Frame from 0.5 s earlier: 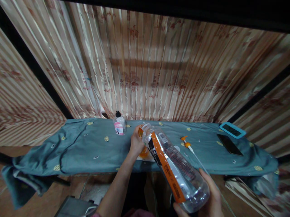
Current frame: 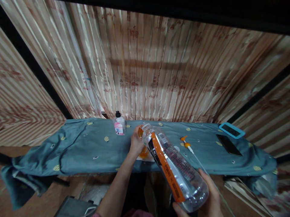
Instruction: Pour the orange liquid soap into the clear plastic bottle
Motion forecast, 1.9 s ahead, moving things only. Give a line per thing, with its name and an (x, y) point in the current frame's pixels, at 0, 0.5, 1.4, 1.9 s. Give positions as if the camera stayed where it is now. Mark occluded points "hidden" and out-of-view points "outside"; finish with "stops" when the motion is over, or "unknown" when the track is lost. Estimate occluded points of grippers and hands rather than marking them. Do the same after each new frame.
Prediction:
large clear plastic bottle with orange label: hidden (175, 169) (173, 164) (174, 163)

